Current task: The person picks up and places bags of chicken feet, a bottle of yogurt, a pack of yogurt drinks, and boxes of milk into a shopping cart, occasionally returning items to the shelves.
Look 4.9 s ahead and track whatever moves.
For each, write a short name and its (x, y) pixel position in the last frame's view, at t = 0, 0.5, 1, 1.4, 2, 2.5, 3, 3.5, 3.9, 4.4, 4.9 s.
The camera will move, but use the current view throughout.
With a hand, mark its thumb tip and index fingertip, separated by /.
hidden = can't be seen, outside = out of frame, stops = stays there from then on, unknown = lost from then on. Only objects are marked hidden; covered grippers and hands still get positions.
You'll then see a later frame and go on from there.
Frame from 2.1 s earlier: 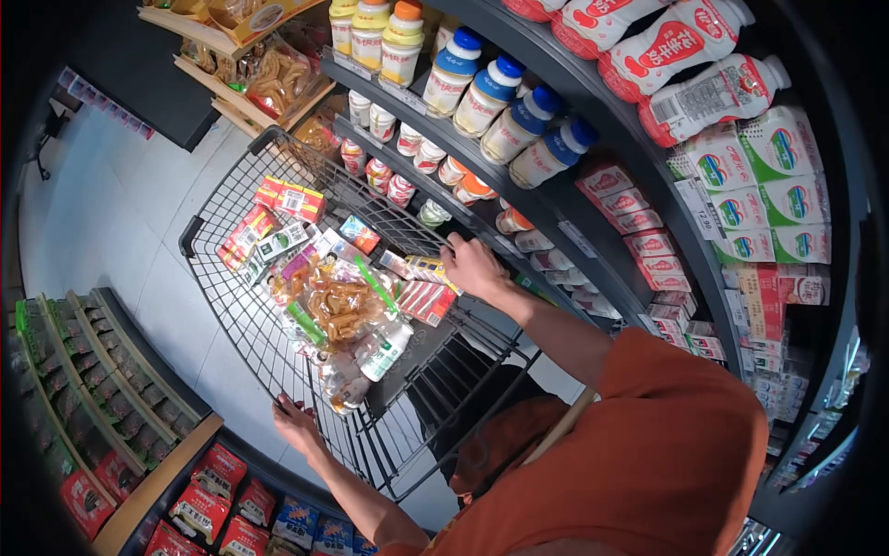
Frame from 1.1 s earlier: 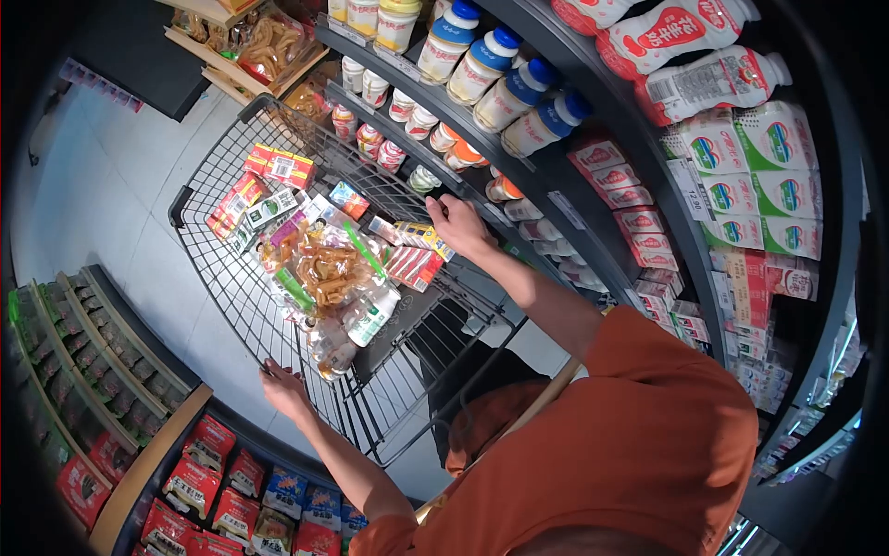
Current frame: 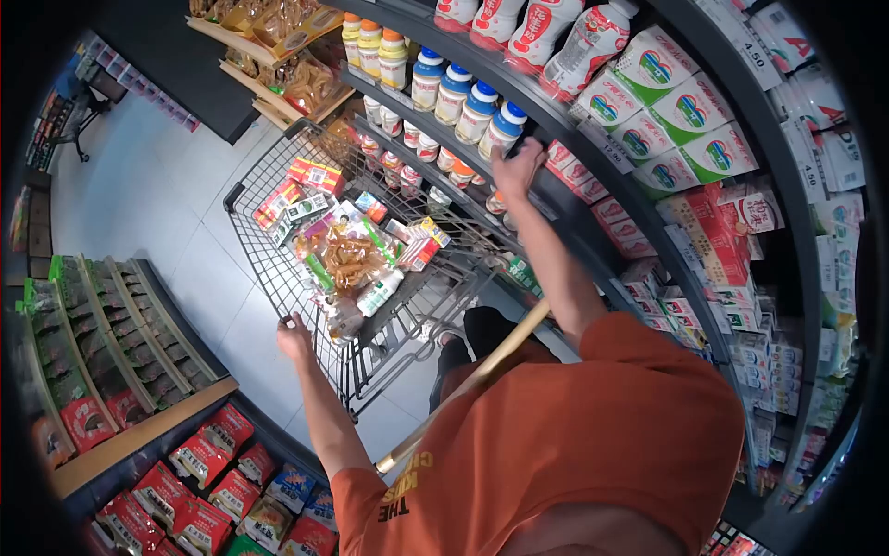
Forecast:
wire shopping cart: (350, 257) (351, 267) (351, 267) (351, 267) (351, 267) (351, 267) (351, 267) (351, 267) (353, 260) (352, 264) (357, 274)
white yogurt bottle with blue cap: (501, 133) (500, 147) (405, 286) (412, 282) (406, 277) (408, 282) (416, 243) (509, 140) (504, 136) stops
left hand: (295, 313)/(292, 318) (327, 315)/(313, 302) (395, 336)/(385, 289) (415, 324)/(388, 291) (402, 312)/(372, 287) (411, 324)/(376, 291) (408, 316)/(380, 292) (408, 319)/(393, 304) (405, 318)/(392, 306) (407, 318)/(394, 305) (420, 321)/(413, 326)
right hand: (491, 148)/(526, 139) (484, 151)/(505, 121) (416, 250)/(397, 242) (423, 242)/(400, 250) (421, 257)/(403, 251) (417, 249)/(401, 245) (421, 224)/(425, 210) (496, 131)/(522, 112) (493, 120)/(528, 100) (499, 150)/(538, 125) (500, 290)/(507, 285)

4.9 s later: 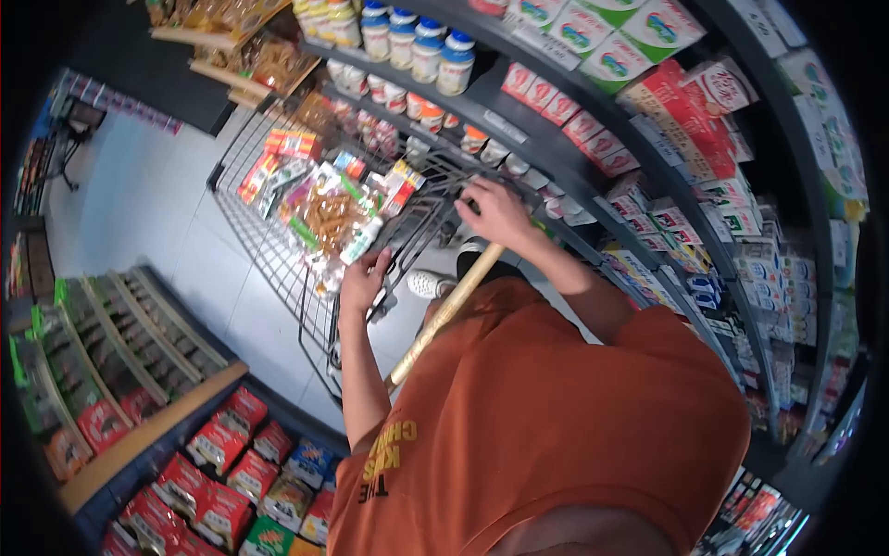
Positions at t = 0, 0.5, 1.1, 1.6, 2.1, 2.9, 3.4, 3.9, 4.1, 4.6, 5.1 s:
wire shopping cart: (331, 222) (347, 231) (388, 245) (417, 273) (428, 309) (490, 342) (523, 353) (549, 363) (552, 363) stops
four-pack of orange and white cartoon drink bottles: (326, 275) (326, 275) (326, 275) (326, 275) (326, 275) (326, 275) (326, 275) (494, 377) (463, 357) (467, 357) (501, 381)
left hand: (387, 251)/(384, 260) (405, 268)/(404, 274) (453, 286)/(451, 288) (485, 305)/(477, 306) (507, 335)/(500, 332) (546, 374)/(537, 370) (574, 390)/(564, 386) (512, 390)/(498, 367) (475, 385)/(470, 356) (473, 381)/(466, 352) (504, 397)/(492, 378)
right hand: (461, 205)/(469, 200) (481, 218)/(489, 218) (534, 232)/(539, 232) (565, 253)/(568, 253) (585, 288)/(599, 298) (621, 343)/(627, 348) (635, 366)/(645, 372) (644, 376)/(653, 382) stops

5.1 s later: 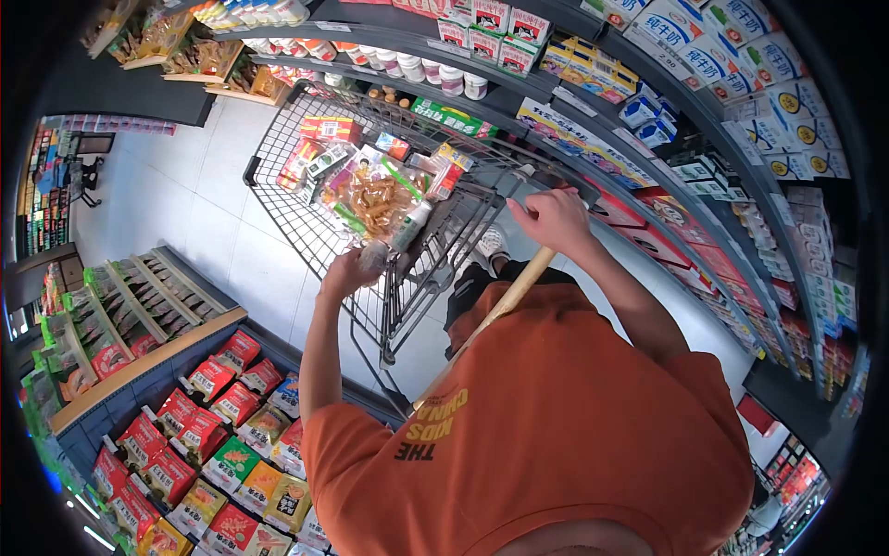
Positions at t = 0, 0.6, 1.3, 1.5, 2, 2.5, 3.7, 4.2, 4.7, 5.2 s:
wire shopping cart: (375, 202) (370, 173) stops
four-pack of orange and white cartoon drink bottles: (372, 256) (422, 222) (525, 193) (555, 191) (571, 199) (523, 201) (595, 256) (730, 285) (767, 260) (753, 248)
left hand: (376, 274)/(365, 254) (359, 264)/(363, 248) (466, 209)/(455, 191) (498, 196)/(488, 178) (519, 197)/(507, 179) (458, 208)/(442, 190) (552, 274)/(526, 227) (714, 268)/(705, 249) (748, 251)/(752, 229) (741, 243)/(746, 223)
right hand: (513, 205)/(539, 220) (483, 214)/(465, 179) (590, 202)/(582, 167) (609, 193)/(600, 172) (619, 190)/(608, 177) (578, 188)/(573, 176) (638, 250)/(627, 224) (738, 304)/(737, 288) (773, 276)/(780, 270) (761, 259)/(769, 256)

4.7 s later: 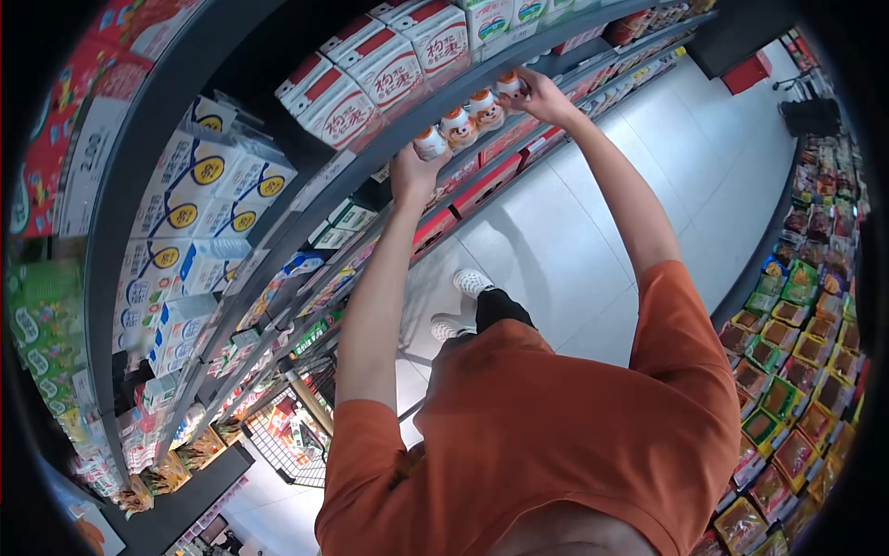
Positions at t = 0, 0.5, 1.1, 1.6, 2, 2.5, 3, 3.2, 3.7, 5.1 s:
wire shopping cart: (294, 431) (294, 431) (294, 431) (321, 440) (326, 443) (317, 449) (308, 445) (304, 444) (275, 464) (275, 464)
yellow four-pack of cartoon milk cartons: hidden hidden hidden hidden hidden (306, 390) (319, 372) (313, 385) (281, 450) (257, 313)
left hand: (448, 158)/(422, 140) (452, 146)/(428, 130) (387, 307)/(374, 291) (316, 442)/(314, 440) (328, 453)/(332, 448) (305, 398)/(302, 396) (312, 367)/(315, 376) (304, 383)/(310, 391) (274, 486)/(266, 469) (249, 339)/(238, 335)
right hand: (503, 105)/(503, 79) (493, 99)/(497, 77) (421, 220)/(416, 205) (303, 422)/(299, 416) (326, 434)/(331, 420) (346, 434)/(351, 421) (346, 434)/(352, 423) (343, 435)/(350, 425) (269, 431)/(264, 417) (274, 301)/(261, 292)

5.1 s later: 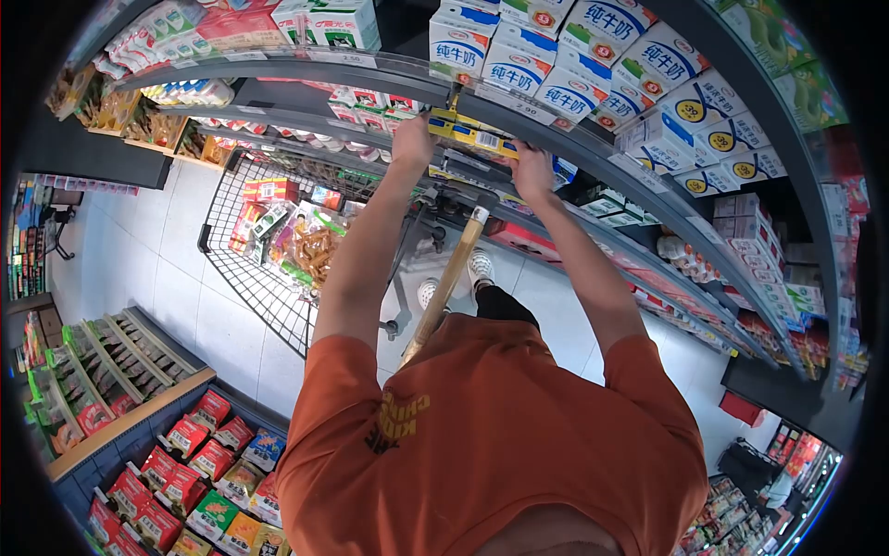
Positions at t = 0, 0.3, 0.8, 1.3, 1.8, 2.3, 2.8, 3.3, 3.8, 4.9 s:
wire shopping cart: (303, 250) (303, 250) (297, 264) (299, 278) (300, 283) (295, 292) (297, 291) (293, 292) (294, 283) (306, 295)
four-pack of white and green AD milk bottles: (328, 295) (328, 295) (328, 295) (328, 295) (328, 295) (328, 295) (345, 284) (344, 282) (345, 277) (342, 292)
left hand: (434, 135)/(429, 118) (443, 144)/(429, 114) (371, 237)/(363, 230) (364, 290)/(367, 297) (361, 304)/(363, 305) (361, 302)/(357, 297) (349, 299)/(331, 280) (350, 299)/(332, 279) (351, 295)/(330, 270) (342, 307)/(327, 291)
right hand: (511, 159)/(513, 140) (510, 154)/(513, 134) (454, 213)/(458, 208) (399, 287)/(428, 294) (406, 314)/(428, 314) (410, 315)/(428, 312) (407, 312)/(426, 310) (408, 309)/(425, 313) stops

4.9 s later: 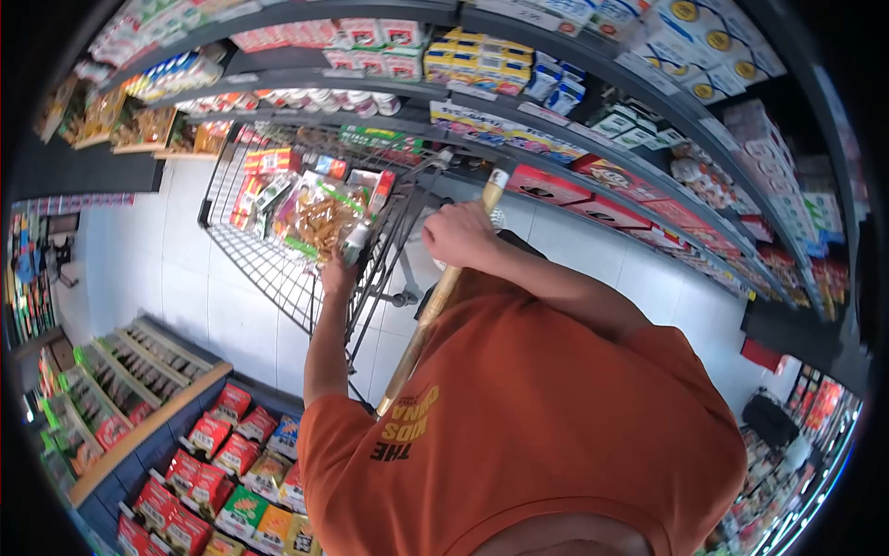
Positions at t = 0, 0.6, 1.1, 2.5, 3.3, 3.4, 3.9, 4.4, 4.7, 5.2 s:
wire shopping cart: (317, 229) (343, 223) (373, 219) (550, 309) (645, 323) (655, 319) (763, 322) stops
four-pack of white and green AD milk bottles: (354, 243) (356, 245) (371, 247) (482, 307) (564, 324) (599, 317) (761, 307) (791, 306) (784, 295) (773, 249)
left hand: (355, 262)/(338, 246) (353, 266)/(337, 246) (366, 266)/(351, 247) (465, 321)/(451, 308) (544, 332)/(521, 328) (577, 333)/(557, 333) (709, 326)/(697, 309) (758, 299)/(756, 280) (757, 283)/(750, 270) (744, 235)/(739, 217)
right hand: (426, 232)/(441, 237) (433, 239)/(446, 245) (450, 245)/(465, 253) (591, 343)/(598, 337) (656, 346)/(656, 336) (661, 350)/(661, 337) (761, 296)/(747, 279) (769, 303)/(768, 284) (768, 285)/(761, 277) (762, 247)/(766, 234)

